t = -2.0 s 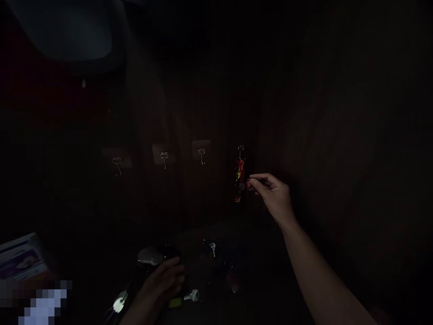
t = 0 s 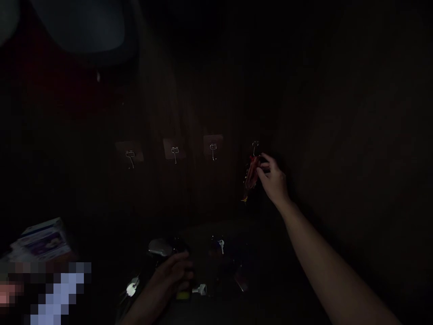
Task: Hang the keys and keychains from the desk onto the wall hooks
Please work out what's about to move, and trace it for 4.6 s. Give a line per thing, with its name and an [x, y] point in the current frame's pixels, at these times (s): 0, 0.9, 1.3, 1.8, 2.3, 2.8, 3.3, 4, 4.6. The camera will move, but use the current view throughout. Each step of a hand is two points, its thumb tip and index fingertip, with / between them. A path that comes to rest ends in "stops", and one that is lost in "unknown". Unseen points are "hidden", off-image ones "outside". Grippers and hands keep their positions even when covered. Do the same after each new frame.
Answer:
silver key on a ring: [200, 290] [200, 290] [200, 290] [200, 290] [200, 290] [200, 290] [200, 288] [204, 290] [200, 276]
left hand: [183, 265]/[188, 255] [168, 255]/[168, 245] [151, 249]/[151, 242] [158, 250]/[160, 244] [195, 302]/[197, 289] [180, 280]/[190, 276] [193, 276]/[199, 269] [195, 278]/[195, 267] [189, 263]/[186, 265]
right hand: [257, 168]/[261, 154] [258, 192]/[255, 179] [242, 215]/[238, 205] [243, 231]/[237, 229] [241, 238]/[238, 239] [222, 270]/[218, 267] [212, 267]/[208, 263] [194, 266]/[202, 264] [192, 268]/[193, 263]

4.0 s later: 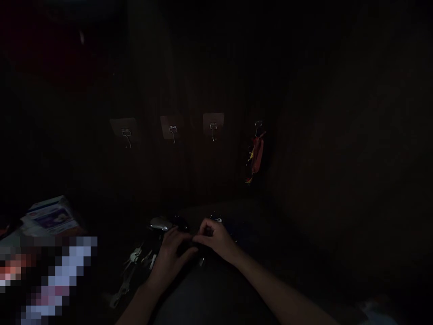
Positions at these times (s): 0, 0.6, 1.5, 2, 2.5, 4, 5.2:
silver key on a ring: [202, 258] [198, 247] [263, 200] [262, 167] [263, 164] [257, 162] [257, 162]
left hand: [194, 248]/[194, 240] [188, 236]/[186, 238] [182, 234]/[184, 233] [183, 235]/[186, 234] [184, 236]/[186, 236] [188, 239]/[190, 242] [181, 236]/[184, 234]
right hand: [192, 238]/[200, 237] [191, 240]/[192, 236] [260, 187]/[267, 184] [259, 148]/[265, 146] [256, 143]/[260, 144] [255, 190]/[257, 187] [242, 221]/[240, 222]

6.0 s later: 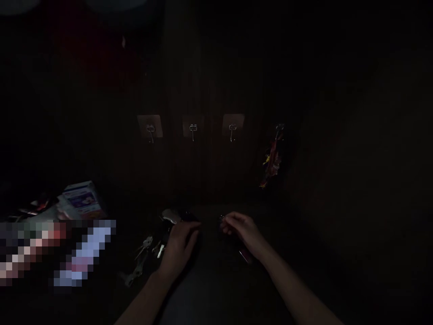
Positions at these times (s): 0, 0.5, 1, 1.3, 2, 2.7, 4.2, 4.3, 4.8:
dark blue fob on a ring: [224, 226] [205, 232] [205, 232] [205, 234] [193, 227] [224, 162] [236, 151] stops
left hand: [196, 233]/[201, 224] [203, 237]/[205, 227] [198, 229]/[203, 226] [205, 240]/[208, 230] [189, 218]/[191, 226] [224, 153]/[224, 159] [209, 205]/[211, 202] [210, 212]/[211, 206] [224, 243]/[229, 224]
right hand: [225, 216]/[223, 222] [214, 224]/[213, 228] [214, 221]/[213, 227] [212, 225]/[210, 231] [221, 213]/[221, 220] [241, 212]/[239, 217] [240, 216]/[237, 217] stops

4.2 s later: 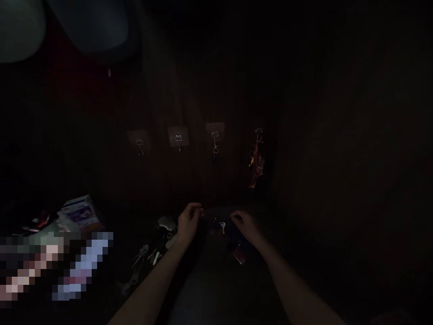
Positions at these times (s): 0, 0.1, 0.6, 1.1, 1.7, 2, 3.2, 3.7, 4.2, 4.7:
blue fob with small silver key: [221, 226] [221, 226] [221, 226] [211, 229] [205, 232] [207, 234] [217, 226] [217, 230] [220, 226] [222, 225]
left hand: [200, 209]/[202, 206] [201, 215]/[202, 210] [216, 245]/[220, 227] [209, 242]/[214, 237] [201, 233]/[205, 225] [206, 237]/[210, 233] [212, 226]/[218, 225] [223, 241]/[219, 229] [211, 225]/[223, 234] [202, 225]/[208, 230]
right hand: [232, 218]/[229, 219] [233, 217]/[229, 219] [234, 219]/[227, 221] [239, 220]/[234, 221] [238, 217]/[233, 218] [228, 224]/[223, 226] [217, 222]/[218, 223] [222, 215]/[225, 219] [221, 215]/[225, 219] [218, 219]/[223, 221]

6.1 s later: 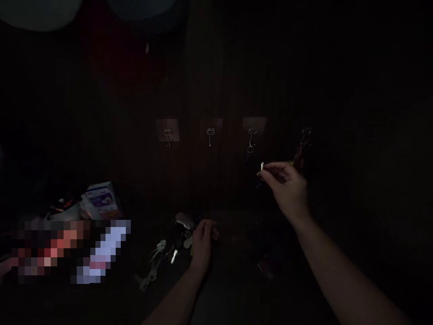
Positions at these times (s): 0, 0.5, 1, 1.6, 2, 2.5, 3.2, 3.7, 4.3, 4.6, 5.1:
blue fob with small silver key: [261, 178] [252, 158] [246, 158] stops
dark navy keychain: hidden hidden hidden hidden [262, 249] [262, 249] [262, 249] [263, 255] [264, 252] [275, 252] [284, 245]
left hand: [211, 219]/[216, 225] [211, 219]/[217, 226] [212, 220]/[218, 226] [213, 221]/[218, 227] [217, 223]/[221, 228] [230, 235]/[233, 235] [235, 249]/[241, 235] [230, 243]/[230, 226] [238, 249]/[244, 241] [237, 251]/[244, 243] [239, 252]/[246, 250]
right hand: [260, 170]/[265, 168] [253, 151]/[256, 149] [250, 155]/[253, 154] [251, 188]/[250, 183] [266, 216]/[261, 214] [273, 226]/[268, 224] [273, 240]/[269, 240] [263, 250]/[264, 251] [265, 243]/[265, 245] [277, 240]/[281, 247] [279, 229]/[281, 234]

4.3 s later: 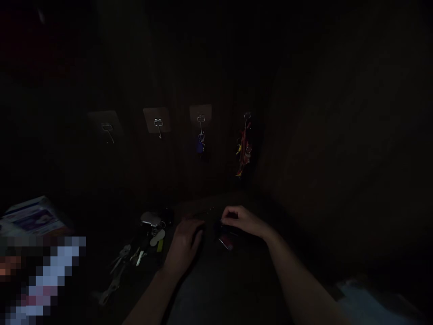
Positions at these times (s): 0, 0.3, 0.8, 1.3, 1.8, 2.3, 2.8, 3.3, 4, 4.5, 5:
dark navy keychain: [221, 228] [229, 226] [240, 218] hidden hidden hidden hidden hidden hidden hidden hidden
brown strap keychain with metal clip: [208, 212] [208, 212] [208, 212] [208, 212] [208, 212] [208, 212] [197, 223] [196, 225] [186, 217] [183, 215] [203, 171]
left hand: [200, 233]/[206, 224] [200, 234]/[206, 226] [201, 235]/[208, 232] [199, 234]/[207, 231] [182, 223]/[187, 214] [180, 221]/[183, 212] [201, 231]/[200, 217] [194, 228]/[196, 219] [184, 213]/[189, 215] [180, 195]/[184, 195] [203, 155]/[206, 158]
right hand: [222, 220]/[223, 222] [231, 215]/[235, 220] [236, 206]/[238, 210] [233, 208]/[230, 211] [227, 210]/[223, 210] [220, 211]/[219, 212] [202, 216]/[202, 214] [201, 214]/[203, 215] [214, 201]/[215, 204] [221, 198]/[221, 202] [219, 202]/[218, 205]

